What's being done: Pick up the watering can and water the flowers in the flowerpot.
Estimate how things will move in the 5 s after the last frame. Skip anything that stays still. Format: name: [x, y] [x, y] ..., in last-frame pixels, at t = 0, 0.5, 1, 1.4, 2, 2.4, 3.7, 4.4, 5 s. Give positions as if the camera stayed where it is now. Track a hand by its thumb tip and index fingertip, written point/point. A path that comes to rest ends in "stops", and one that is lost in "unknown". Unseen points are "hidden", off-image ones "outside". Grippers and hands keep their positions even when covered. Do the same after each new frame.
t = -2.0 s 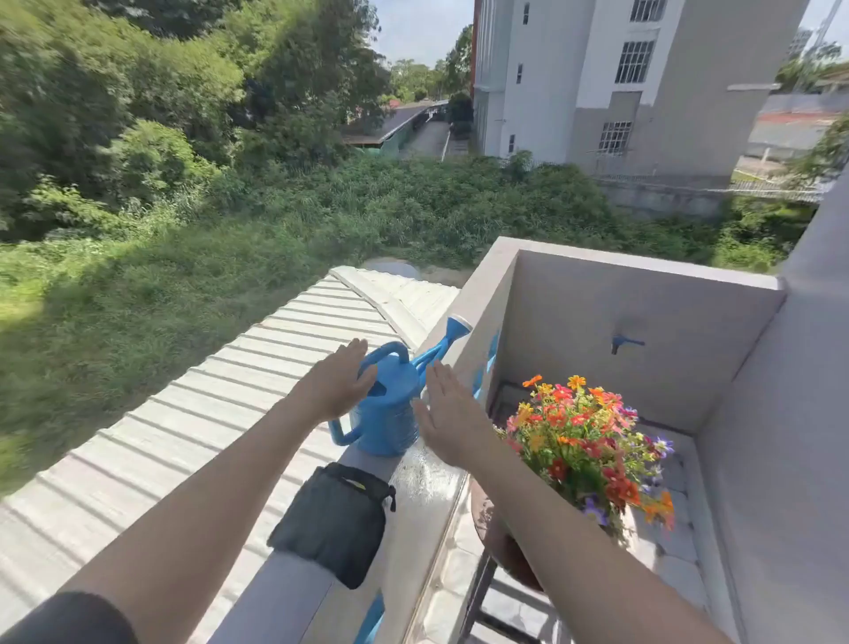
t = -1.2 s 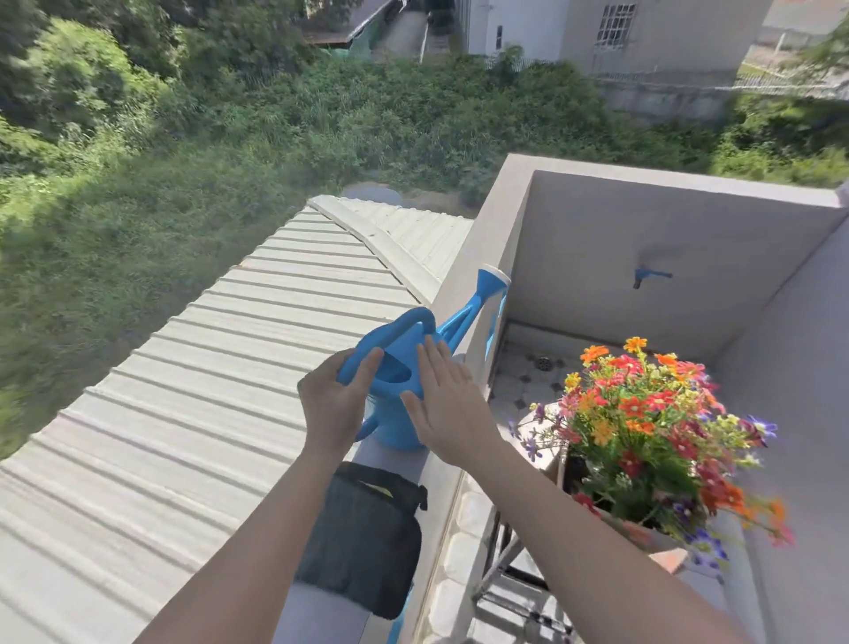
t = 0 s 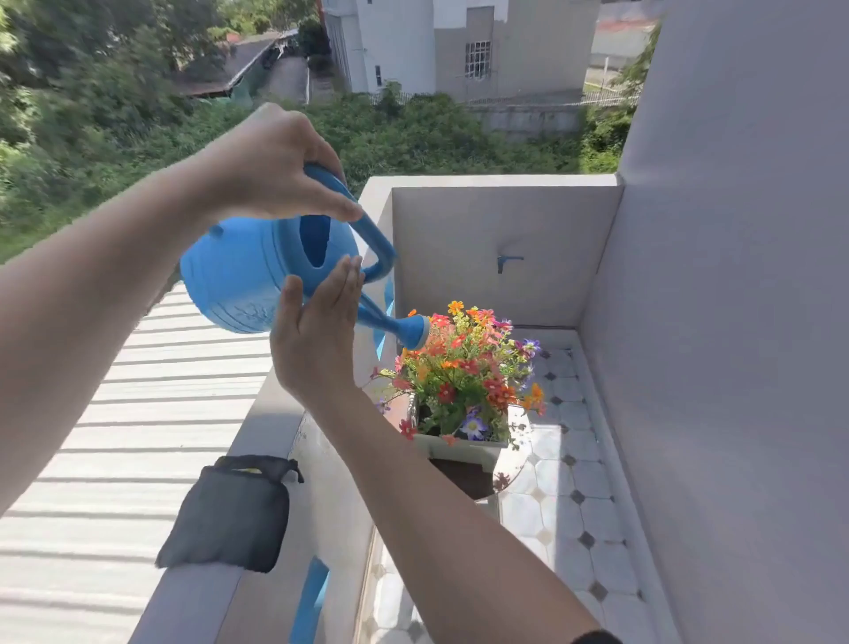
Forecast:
blue watering can: [283, 270] [239, 295] [252, 311] [247, 330] [225, 344] [260, 350] [278, 335] [305, 342] [283, 283]
left hand: [361, 209]/[343, 205] [335, 240]/[309, 234] [365, 250]/[344, 246] [379, 273]/[356, 270] [367, 276]/[333, 272] [393, 278]/[359, 276] [436, 256]/[392, 260] [455, 270]/[412, 272] [425, 211]/[383, 212]
right hand: [289, 280]/[344, 259] [249, 308]/[310, 285] [274, 330]/[336, 292] [264, 356]/[335, 312] [249, 361]/[318, 314] [285, 363]/[346, 317] [319, 351]/[366, 302] [341, 359]/[382, 311] [318, 294]/[357, 258]

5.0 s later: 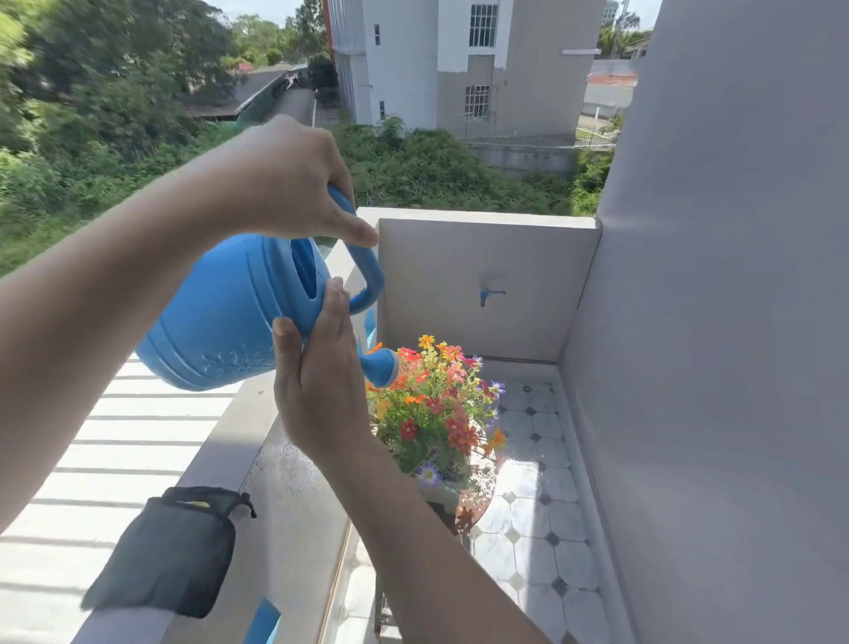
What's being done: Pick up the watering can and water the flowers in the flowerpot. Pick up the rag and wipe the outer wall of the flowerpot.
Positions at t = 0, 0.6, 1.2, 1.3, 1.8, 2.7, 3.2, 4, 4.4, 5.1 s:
blue watering can: [247, 303] [255, 280] [256, 322] [242, 298] [205, 339] [208, 383] [218, 418] [213, 413] [212, 418] [216, 402]
left hand: [392, 240]/[353, 239] [400, 207]/[355, 209] [402, 234]/[359, 234] [385, 204]/[336, 205] [365, 249]/[322, 241] [334, 268]/[302, 274] [166, 325]/[170, 348] [160, 376]/[167, 376] [160, 384]/[166, 382] [166, 523]/[157, 532]
right hand: [283, 316]/[330, 282] [292, 296]/[340, 262] [299, 325]/[345, 292] [286, 303]/[332, 269] [253, 334]/[302, 305] [248, 361]/[294, 332] [209, 402]/[240, 355] [214, 408]/[227, 369] [210, 416]/[225, 375] [191, 522]/[220, 497]

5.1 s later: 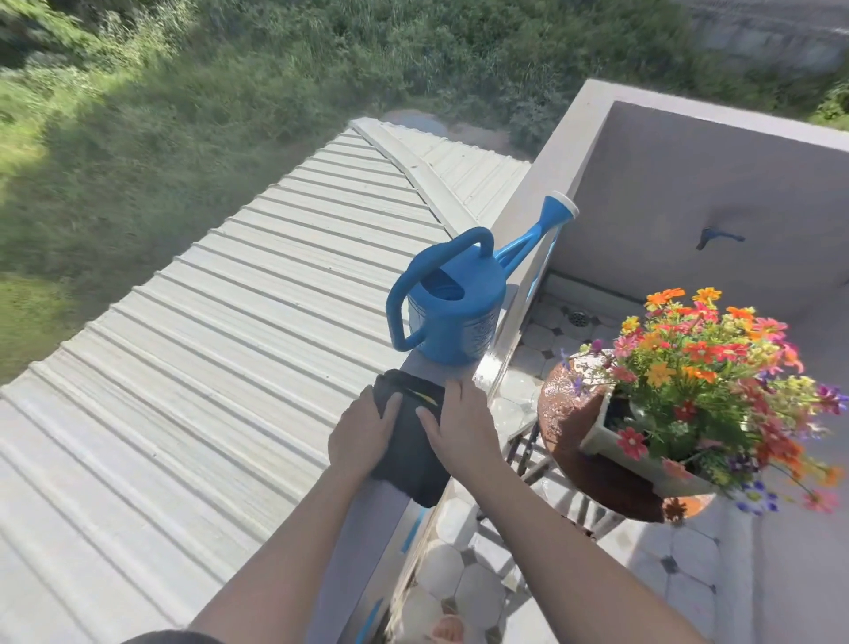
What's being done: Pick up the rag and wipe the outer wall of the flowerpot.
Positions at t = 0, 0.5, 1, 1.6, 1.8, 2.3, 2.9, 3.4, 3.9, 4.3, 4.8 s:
black rag: [410, 438] [404, 425] [595, 504] [606, 534] [574, 488] [556, 450] [632, 416] [657, 402] [665, 402] [672, 403] [698, 461]
pale square flowerpot with colorful flowers: [690, 405] [690, 405] [690, 405] [690, 405] [690, 405] [677, 402] [723, 394] [738, 389] [743, 384] [732, 384] [734, 376]
left hand: [395, 393]/[377, 394] [400, 386]/[379, 365] [583, 455]/[582, 474] [590, 514]/[597, 501] [551, 465]/[562, 460] [546, 435]/[550, 425] [665, 424]/[654, 416] [649, 412]/[669, 380] [657, 414]/[682, 384] [643, 404]/[670, 384] [687, 464]/[707, 456]
right hand: [422, 405]/[443, 388] [432, 401]/[438, 397] [648, 441]/[637, 433] [668, 532]/[671, 501] [642, 510]/[654, 478] [668, 449]/[655, 445] [702, 411]/[706, 413] [720, 390]/[723, 398] [726, 385]/[713, 386] [715, 386]/[702, 386] [726, 373]/[709, 368]

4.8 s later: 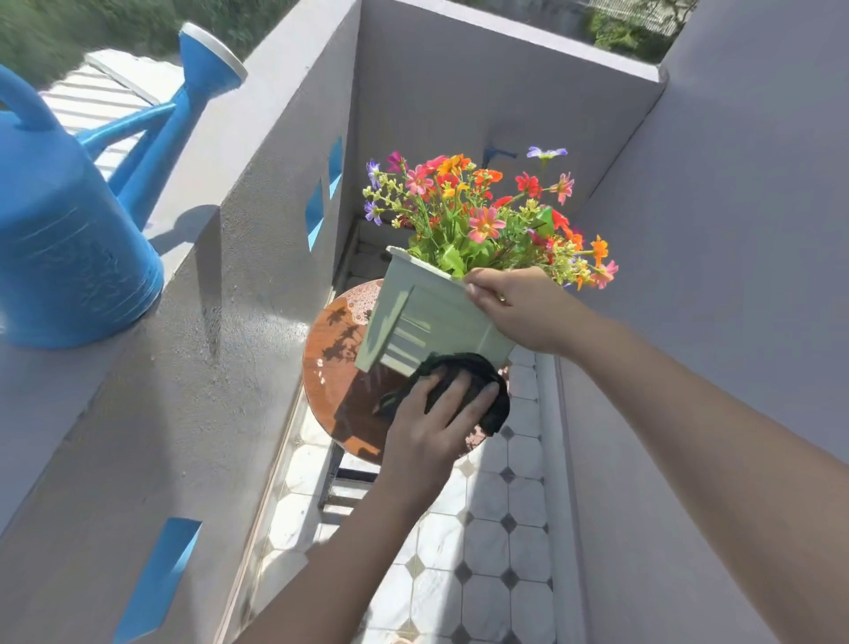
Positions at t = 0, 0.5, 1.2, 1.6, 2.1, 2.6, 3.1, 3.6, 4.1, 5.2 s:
black rag: [458, 392] [393, 309] [361, 329] [367, 330] [410, 308] [406, 253] [379, 280] [368, 314] [397, 363] [374, 319]
pale square flowerpot with colorful flowers: [467, 276] [468, 275] [476, 270] [458, 277] [473, 247] [493, 277] [517, 276] [507, 281] [486, 283] [493, 266]
left hand: [450, 397]/[471, 381] [376, 342]/[384, 294] [355, 279]/[371, 295] [386, 272]/[365, 288] [412, 265]/[415, 286] [403, 253]/[402, 262] [384, 276]/[381, 302] [384, 312]/[388, 329] [389, 342]/[400, 370] [403, 254]/[383, 278]
right hand: [466, 277]/[456, 276] [461, 281]/[454, 282] [466, 287]/[464, 292] [464, 307]/[470, 306] [469, 305]/[474, 333] [506, 337]/[506, 366] [535, 333]/[536, 358] [509, 330]/[516, 362] [508, 327]/[516, 355] [538, 323]/[512, 311]

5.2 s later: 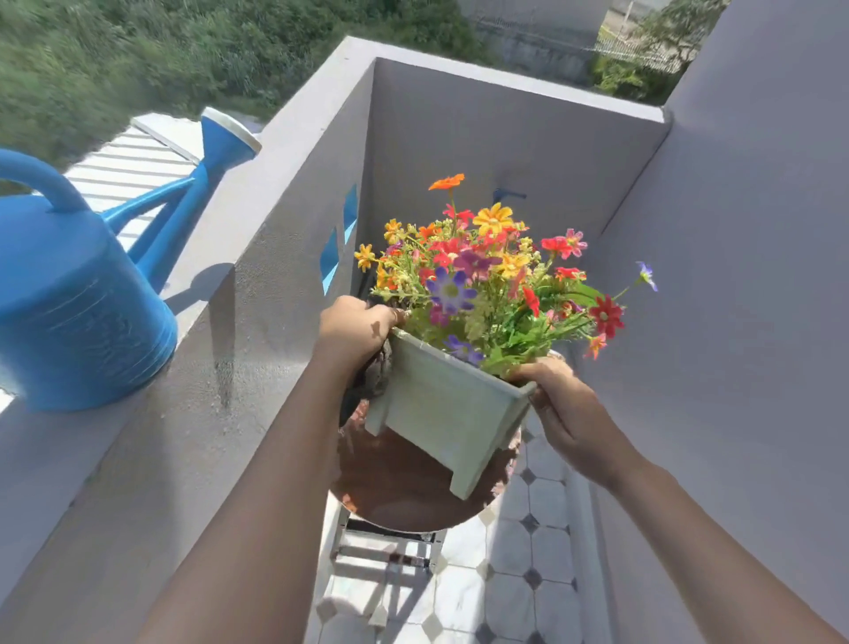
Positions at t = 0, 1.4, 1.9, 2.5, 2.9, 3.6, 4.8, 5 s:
black rag: [367, 376] [444, 357] [402, 346] [413, 331] [369, 369] [399, 377] [405, 308] [431, 324]
pale square flowerpot with colorful flowers: [467, 339] [511, 329] [499, 327] [489, 330] [476, 329] [485, 326] [506, 332] [513, 331]
left hand: [395, 310]/[376, 335] [435, 318]/[445, 357] [403, 345]/[400, 371] [406, 328]/[414, 343] [383, 282]/[392, 298] [399, 303]/[386, 340] [426, 316]/[428, 358] [439, 332]/[446, 346]
right hand: [530, 383]/[503, 369] [534, 378]/[543, 406] [535, 378]/[532, 401] [523, 375]/[528, 397] [520, 373]/[526, 386] [542, 391]/[537, 349] [534, 379]/[520, 365] [539, 377]/[523, 380]

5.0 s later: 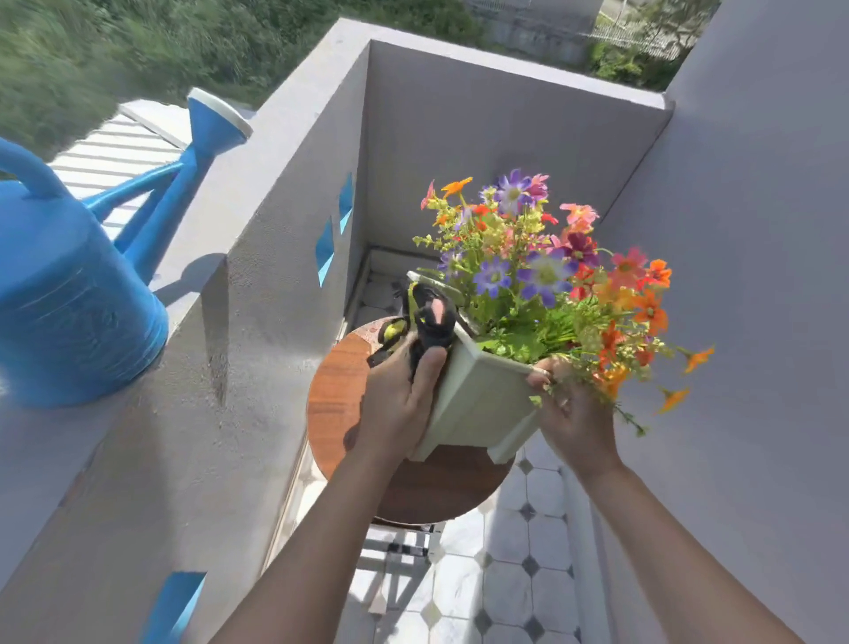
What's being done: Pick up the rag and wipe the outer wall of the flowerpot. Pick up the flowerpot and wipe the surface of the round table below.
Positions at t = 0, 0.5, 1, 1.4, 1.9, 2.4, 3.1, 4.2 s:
black rag: [424, 323] [432, 339] [371, 310] [355, 386] [376, 413] [369, 383] [358, 450] [592, 417]
pale square flowerpot with colorful flowers: [511, 329] [504, 314] [487, 328] [465, 326] [466, 322] [456, 337] [436, 348] [701, 239]
left hand: [433, 331]/[440, 345] [442, 364]/[436, 403] [368, 284]/[375, 317] [385, 314]/[376, 320] [375, 325]/[361, 350] [360, 330]/[371, 345] [370, 358]/[363, 384] [636, 296]/[589, 339]
right hand: [538, 378]/[521, 381] [522, 360]/[512, 353] [520, 374]/[504, 368] [526, 370]/[519, 345] [487, 364]/[491, 362] [514, 376]/[502, 385] [498, 399]/[519, 367] [735, 357]/[712, 336]

